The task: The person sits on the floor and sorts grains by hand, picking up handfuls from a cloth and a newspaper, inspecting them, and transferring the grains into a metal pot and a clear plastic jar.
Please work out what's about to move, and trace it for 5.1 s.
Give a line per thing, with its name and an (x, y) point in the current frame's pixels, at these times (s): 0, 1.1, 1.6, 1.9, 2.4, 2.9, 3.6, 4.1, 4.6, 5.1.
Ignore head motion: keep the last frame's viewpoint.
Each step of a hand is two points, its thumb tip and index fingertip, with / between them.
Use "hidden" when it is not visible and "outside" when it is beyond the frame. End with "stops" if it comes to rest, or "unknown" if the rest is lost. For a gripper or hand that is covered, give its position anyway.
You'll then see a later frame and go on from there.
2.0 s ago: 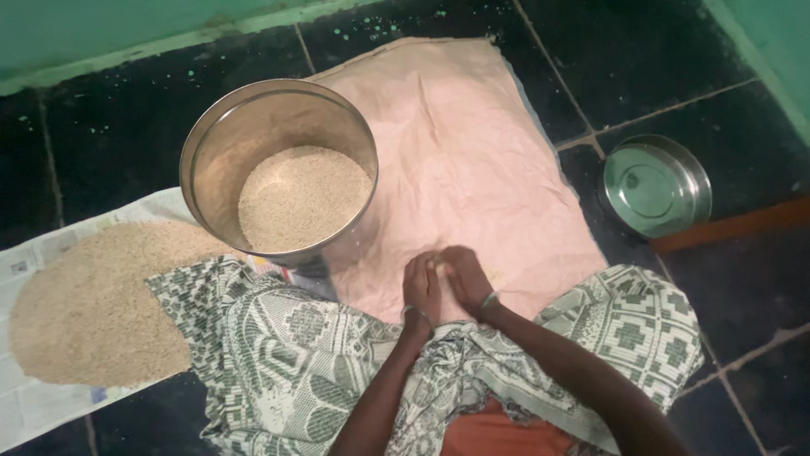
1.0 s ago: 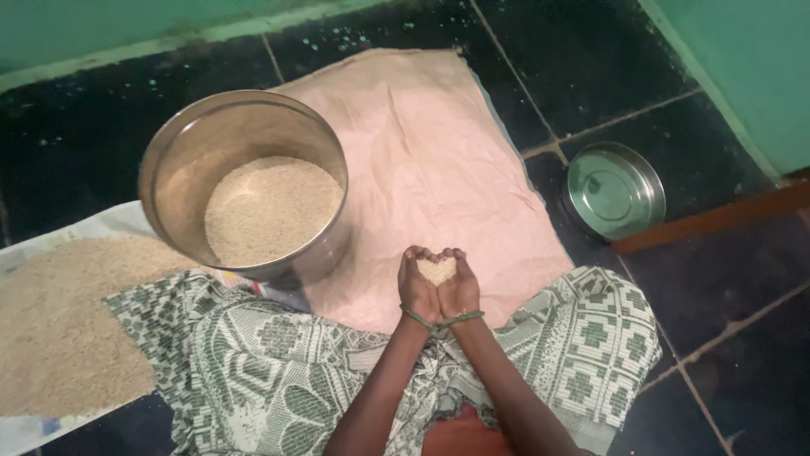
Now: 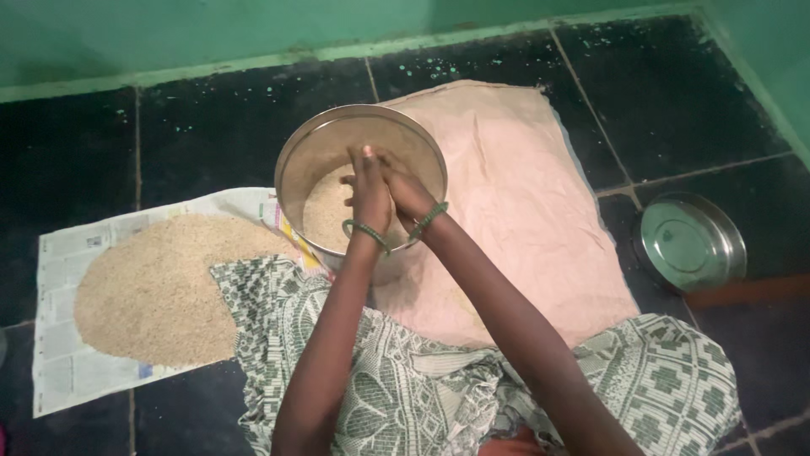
small heap of rice grains: hidden (480, 287) (485, 291) (480, 275) (489, 283) (489, 290) (487, 292) (494, 275) (396, 162) hidden
left hand: (369, 150)/(354, 144) (469, 296)/(479, 288) (450, 285)/(460, 275) (451, 285)/(462, 275) (476, 262)/(479, 254) (458, 272)/(468, 265) (468, 274)/(480, 274) (471, 254)/(485, 252) (354, 136)/(376, 126) (416, 168)/(381, 145)
right hand: (376, 165)/(365, 155) (474, 302)/(498, 282) (476, 348)/(455, 336) (485, 309)/(466, 289) (501, 270)/(491, 258) (521, 282)/(518, 268) (513, 287)/(501, 276) (519, 266)/(510, 259) (427, 137)/(403, 129) (408, 178)/(392, 165)

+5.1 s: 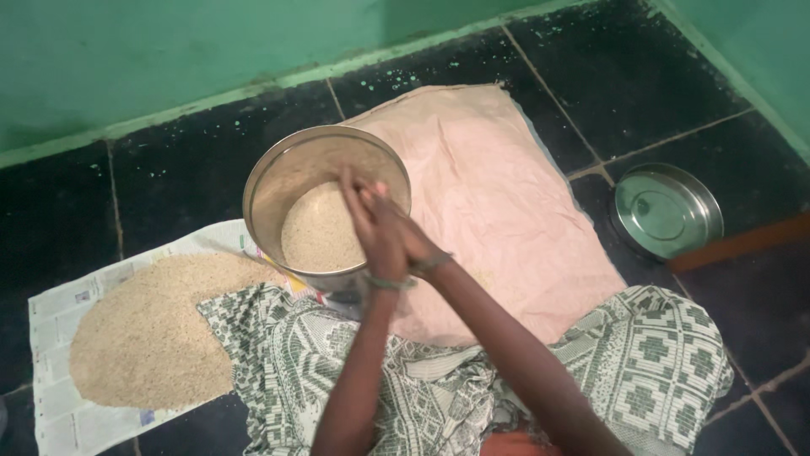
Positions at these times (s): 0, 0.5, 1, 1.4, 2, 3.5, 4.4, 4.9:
small heap of rice grains: hidden hidden hidden (483, 294) (476, 291) (467, 228) hidden hidden
left hand: (379, 188)/(345, 170) (458, 257)/(473, 250) (471, 278)/(476, 278) (435, 281)/(448, 278) (432, 281)/(445, 275) (440, 204)/(459, 205) (389, 191)/(368, 162) (461, 267)/(462, 254)
right hand: (376, 197)/(360, 185) (498, 246)/(486, 233) (483, 279)/(478, 274) (478, 304)/(475, 321) (529, 278)/(515, 272) (505, 209)/(492, 212) (403, 188)/(380, 170) (495, 251)/(477, 245)

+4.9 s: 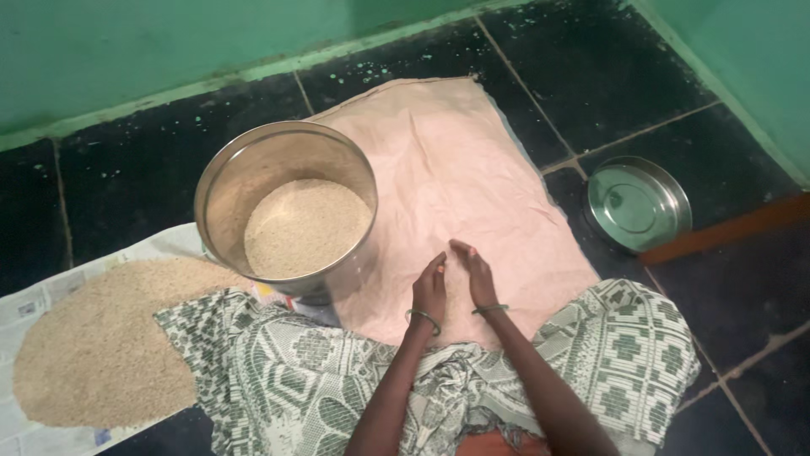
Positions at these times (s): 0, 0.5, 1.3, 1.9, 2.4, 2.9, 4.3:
left hand: (439, 267)/(440, 254) (428, 276)/(433, 268) (404, 272)/(417, 262) (425, 267)/(436, 259) (432, 273)/(439, 265) (421, 279)/(440, 271) (261, 198)/(259, 181)
right hand: (474, 250)/(455, 243) (458, 269)/(443, 266) (499, 266)/(489, 261) (497, 270)/(474, 261) (485, 272)/(459, 268) (474, 285)/(456, 274) (267, 191)/(251, 177)

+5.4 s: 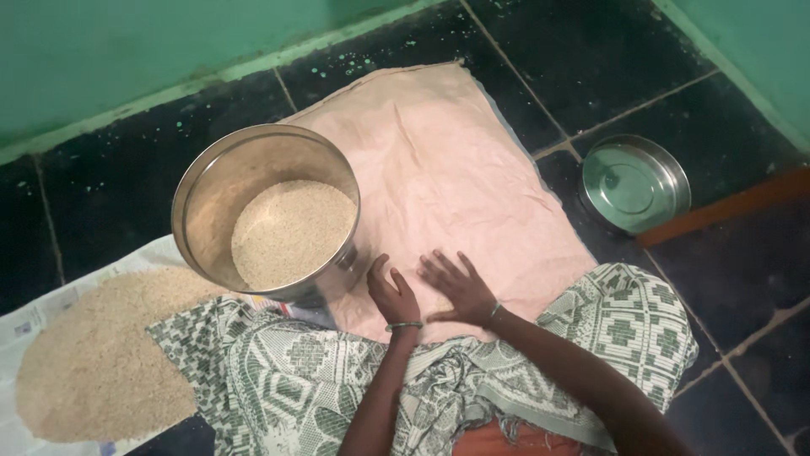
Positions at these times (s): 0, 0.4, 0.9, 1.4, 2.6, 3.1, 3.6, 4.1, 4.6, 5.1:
small heap of rice grains: hidden hidden (431, 285) (444, 292) (401, 231) (410, 252) (416, 267) (420, 279) (428, 289) (429, 298)
left hand: (393, 269)/(383, 256) (405, 275)/(405, 261) (413, 275)/(418, 268) (424, 274)/(436, 267) (364, 218)/(380, 200) (241, 206)/(272, 177) (378, 240)/(370, 184) (391, 261)/(407, 250) (393, 262)/(412, 254) (400, 275)/(420, 268)
right hand: (427, 321)/(419, 269) (431, 289)/(435, 246) (447, 287)/(442, 268) (464, 288)/(462, 273) (432, 217)/(414, 203) (308, 185)/(284, 173) (417, 214)/(390, 185) (444, 252)/(430, 249) (443, 262)/(429, 270) (450, 280)/(442, 274)

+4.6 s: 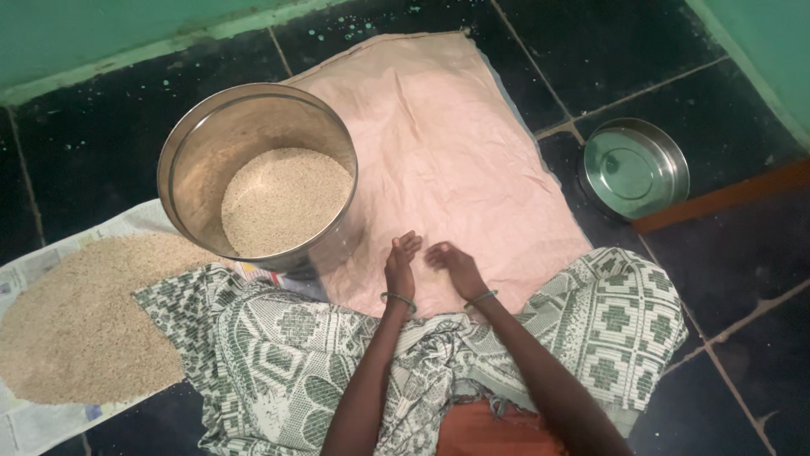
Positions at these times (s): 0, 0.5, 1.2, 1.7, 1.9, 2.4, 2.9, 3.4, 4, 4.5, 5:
small heap of rice grains: (428, 270) (429, 279) (430, 276) (426, 278) (427, 265) (308, 176) hidden hidden hidden hidden hidden
left hand: (394, 241)/(413, 235) (401, 255)/(420, 249) (405, 265)/(424, 258) (402, 262)/(420, 262) (399, 246)/(419, 248) (250, 154)/(281, 137) (262, 156)/(275, 140) (352, 199)/(332, 149) (386, 258)/(362, 242) (385, 280)/(383, 267) (411, 311)/(381, 263)
right hand: (445, 244)/(430, 251) (450, 262)/(441, 256) (446, 276)/(442, 263) (443, 272)/(436, 265) (447, 257)/(440, 249) (334, 151)/(319, 136) (281, 155)/(281, 134) (343, 184)/(330, 146) (387, 326)/(373, 309) (399, 311)/(385, 283) (454, 242)/(488, 213)

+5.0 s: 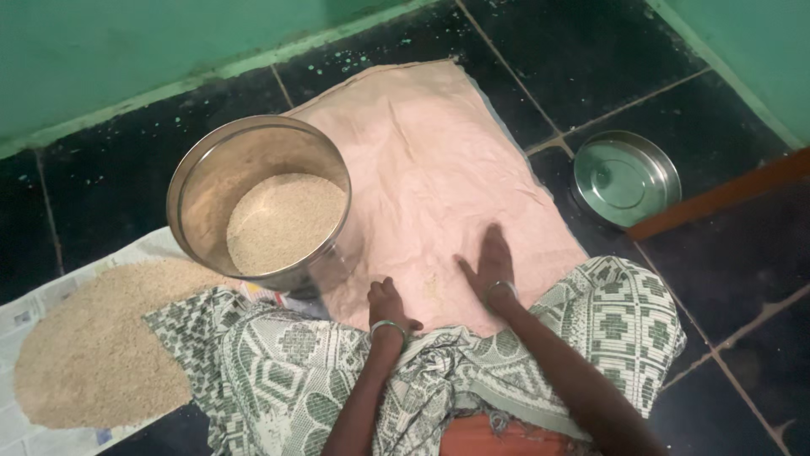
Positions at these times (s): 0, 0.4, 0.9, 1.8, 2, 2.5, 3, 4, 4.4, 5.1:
left hand: (418, 325)/(387, 279) (429, 318)/(424, 279) (420, 312)/(417, 289) (429, 308)/(429, 297) (433, 305)/(432, 296) (425, 309)/(422, 292) (417, 308)/(417, 293) (340, 193)/(333, 178) (275, 207)/(260, 178) (407, 303)/(409, 283)
right hand: (458, 256)/(490, 226) (446, 290)/(467, 261) (435, 309)/(422, 295) (445, 308)/(442, 295) (442, 306)/(438, 294) (441, 307)/(437, 287) (444, 315)/(433, 305) (354, 188)/(353, 179) (278, 195)/(270, 185) (459, 281)/(456, 263)

